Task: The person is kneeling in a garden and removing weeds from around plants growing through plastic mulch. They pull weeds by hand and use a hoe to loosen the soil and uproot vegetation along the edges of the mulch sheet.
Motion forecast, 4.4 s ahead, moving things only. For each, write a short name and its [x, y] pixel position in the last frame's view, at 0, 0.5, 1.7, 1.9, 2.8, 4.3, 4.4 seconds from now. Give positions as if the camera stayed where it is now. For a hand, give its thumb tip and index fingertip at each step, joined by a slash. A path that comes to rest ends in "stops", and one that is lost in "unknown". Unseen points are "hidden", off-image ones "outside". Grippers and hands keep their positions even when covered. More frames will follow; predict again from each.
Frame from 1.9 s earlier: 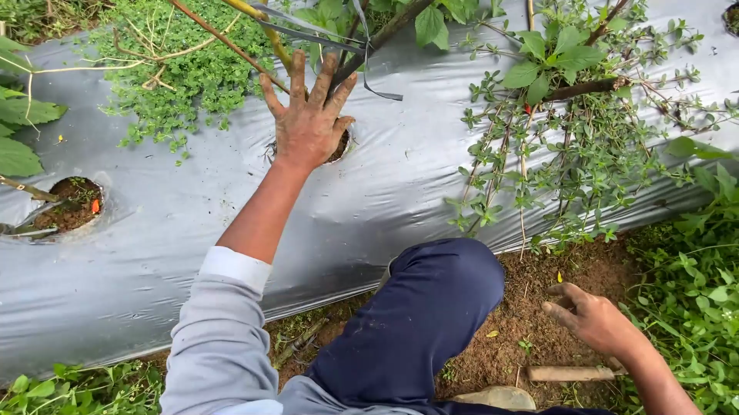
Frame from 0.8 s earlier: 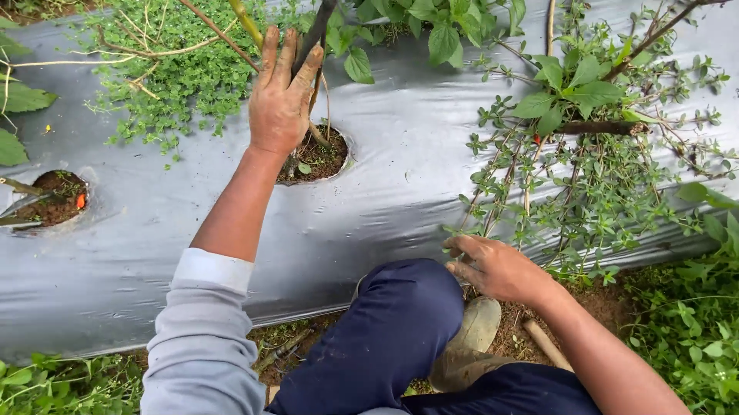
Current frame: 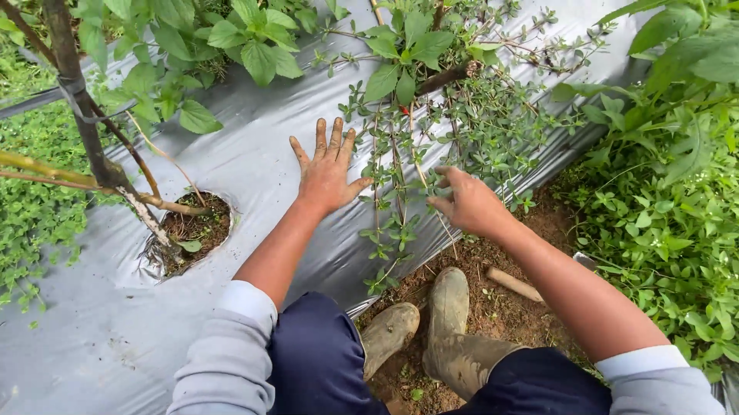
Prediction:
thick dark wooden stick: [443, 78] [461, 40] [254, 285] [192, 389] hidden hidden hidden
dry branched plant stalk with roots: [439, 16] [439, 16] hidden hidden hidden [513, 132] [511, 105]
left hand: [373, 181]/[353, 131] [393, 154]/[370, 108] [287, 403]/[254, 331] outside/[254, 401] [187, 339]/[179, 324] [429, 124]/[399, 95] [428, 123]/[400, 98]
right hand: [430, 203]/[437, 173] [447, 53]/[446, 53] [251, 262]/[256, 264] outside/[192, 400] [279, 300]/[291, 279] [425, 64]/[425, 68] [431, 61]/[430, 63]

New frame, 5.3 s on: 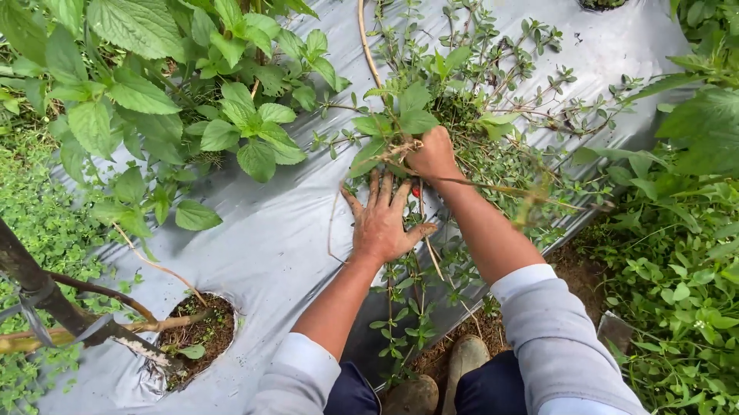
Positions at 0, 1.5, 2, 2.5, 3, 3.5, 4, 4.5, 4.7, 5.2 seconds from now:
dry branched plant stalk with roots: [485, 187] [485, 257] [501, 251] [565, 179] [559, 169] [570, 173] [643, 147] [732, 212] [538, 270] outside
left hand: [436, 226]/[408, 181] [434, 237]/[412, 188] [435, 239]/[416, 190] [437, 238]/[418, 189] [436, 239]/[420, 190] [437, 240]/[422, 189] [433, 237]/[418, 194] [343, 237]/[338, 206] [429, 340]/[368, 250] outside
right hand: [410, 150]/[415, 143] [431, 155]/[430, 172] [463, 166]/[445, 168] [500, 137]/[470, 154] [498, 132]/[467, 154] [490, 152]/[459, 156] [604, 139]/[549, 143] [700, 205]/[639, 199] [478, 282]/[445, 290] outside

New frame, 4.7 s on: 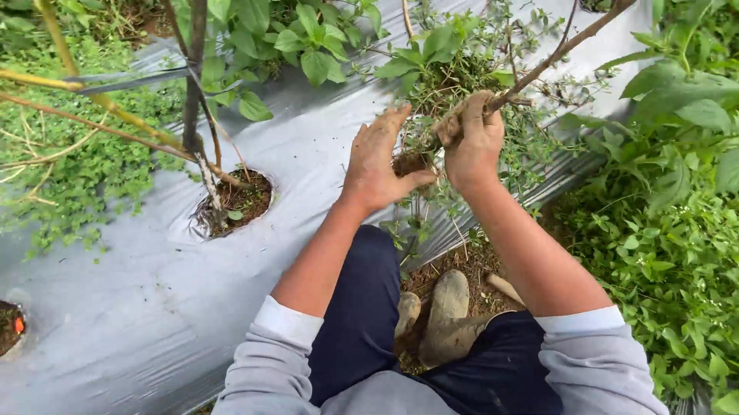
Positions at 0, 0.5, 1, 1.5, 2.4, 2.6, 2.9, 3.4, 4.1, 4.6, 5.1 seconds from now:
dry branched plant stalk with roots: [520, 86] [235, 249] outside hidden hidden hidden hidden hidden hidden hidden hidden
long thin pale stick: [434, 156] [434, 156] [434, 156] [434, 156] [434, 156] [468, 107] [463, 93] [451, 60] [424, 153] [425, 230] [236, 322]
small hoe with wooden handle: [506, 288] [506, 288] [506, 288] [506, 288] [506, 288] [506, 288] [506, 288] [506, 288] [548, 309] [549, 309] [539, 310]
clump of trailing small-leaved weeds: [462, 86] [462, 86] [462, 86] [462, 86] [475, 110] [488, 109] [480, 94] [461, 50] [486, 66] stops
left hand: [437, 181]/[407, 107] [260, 319]/[242, 309] outside [177, 334]/[170, 325] [442, 114]/[477, 70] [489, 96]/[537, 51] [501, 85]/[517, 75] [451, 43]/[450, 11] [440, 111]/[468, 98] [518, 216]/[529, 186] [256, 299]/[264, 269]
right hand: [483, 94]/[461, 111] [292, 287]/[283, 247] [286, 294]/[285, 278] [376, 240]/[387, 228] [477, 210]/[481, 201] [488, 202]/[503, 192] [493, 207]/[504, 210] [496, 271]/[500, 277] [508, 278]/[505, 283] [503, 271]/[507, 281] [492, 296]/[490, 279]

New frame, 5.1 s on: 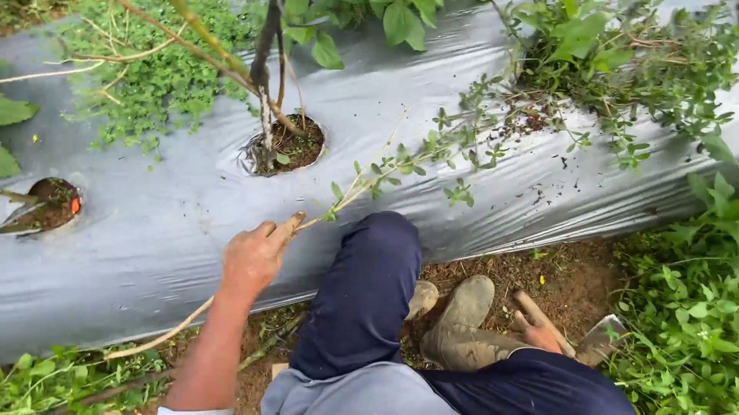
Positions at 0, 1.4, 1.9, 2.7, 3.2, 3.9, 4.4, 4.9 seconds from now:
small hoe with wooden handle: [562, 341] [567, 342] [592, 329] [621, 79] [670, 65] [638, 90] [666, 94] [665, 100]
clump of trailing small-leaved weeds: [595, 63] [595, 63] [559, 6] [531, 5] [531, 4] outside [503, 8] [497, 9]
left hand: [284, 242]/[299, 215] [612, 192]/[646, 175] [589, 71]/[577, 48] [556, 81]/[548, 73] [563, 73]/[548, 71] [526, 3]/[508, 9] [568, 68]/[572, 63] [561, 56]/[559, 59]
right hand: [517, 311]/[519, 294] [555, 306]/[550, 312] [570, 312]/[577, 321] [586, 107]/[625, 96] [631, 85]/[669, 81] [603, 106]/[633, 102] [625, 109]/[659, 107] [624, 118]/[658, 117]

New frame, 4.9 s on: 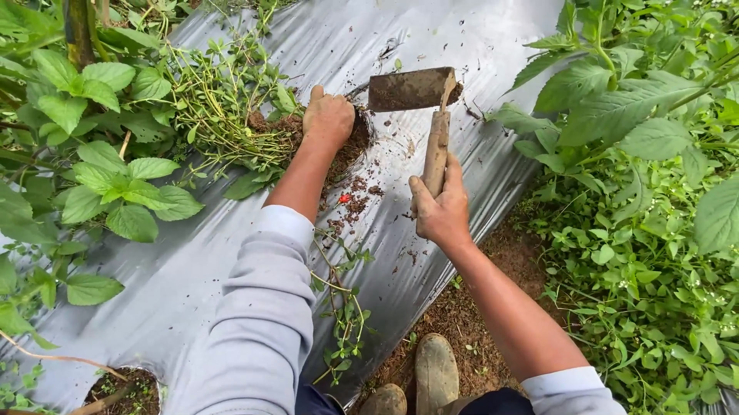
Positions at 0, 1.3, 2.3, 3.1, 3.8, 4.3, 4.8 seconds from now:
small hoe with wooden handle: [440, 129] [396, 137] [374, 143] [372, 155] [370, 162] [383, 148] [416, 150]
clump of trailing small-leaved weeds: [248, 115] [242, 118] [231, 127] [223, 129] [240, 122] [244, 123] [263, 120]
left hand: [338, 118]/[340, 119] [324, 135]/[316, 131] [303, 181]/[298, 161] [302, 177]/[295, 181] [306, 147]/[295, 139] [328, 175]/[322, 164] [313, 118]/[298, 107]
right hand: [415, 178]/[444, 153] [371, 171]/[390, 156] [349, 170]/[363, 162] [365, 193]/[370, 184] [364, 200]/[368, 189] [373, 200]/[386, 173] [396, 193]/[411, 177]

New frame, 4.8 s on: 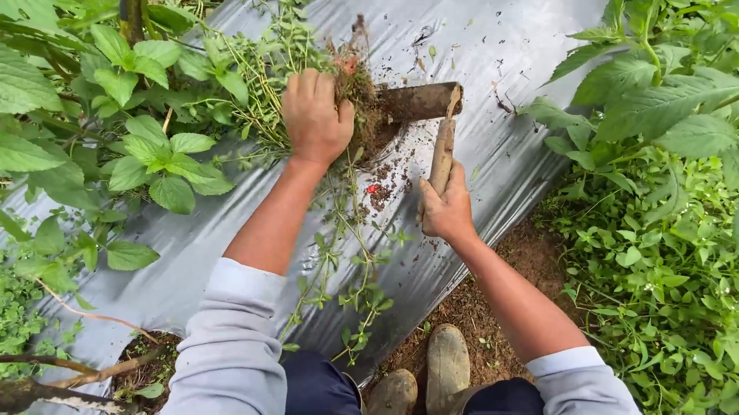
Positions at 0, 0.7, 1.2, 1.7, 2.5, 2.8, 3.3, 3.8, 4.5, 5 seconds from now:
small hoe with wooden handle: [445, 136] [464, 125] [471, 123] [450, 135] [446, 142] [448, 142] [441, 151] stops
clump of trailing small-leaved weeds: [300, 98] [303, 119] [300, 118] [291, 165] [301, 177] [297, 178] [283, 243] [274, 331] [246, 405] outside
left hand: [346, 100]/[333, 88] [349, 186]/[348, 168] [384, 134]/[353, 119] [325, 271]/[324, 187] [376, 196]/[377, 182] [327, 174]/[308, 143] [274, 303]/[268, 222] [305, 362]/[277, 344] outside outside
right hand: [422, 178]/[438, 163] [436, 167]/[454, 147] [439, 165]/[455, 151] [427, 168]/[437, 158] [417, 177]/[439, 163] [419, 181]/[449, 160] [337, 308]/[347, 222] [348, 335]/[354, 279] outside [253, 409]/[230, 374]

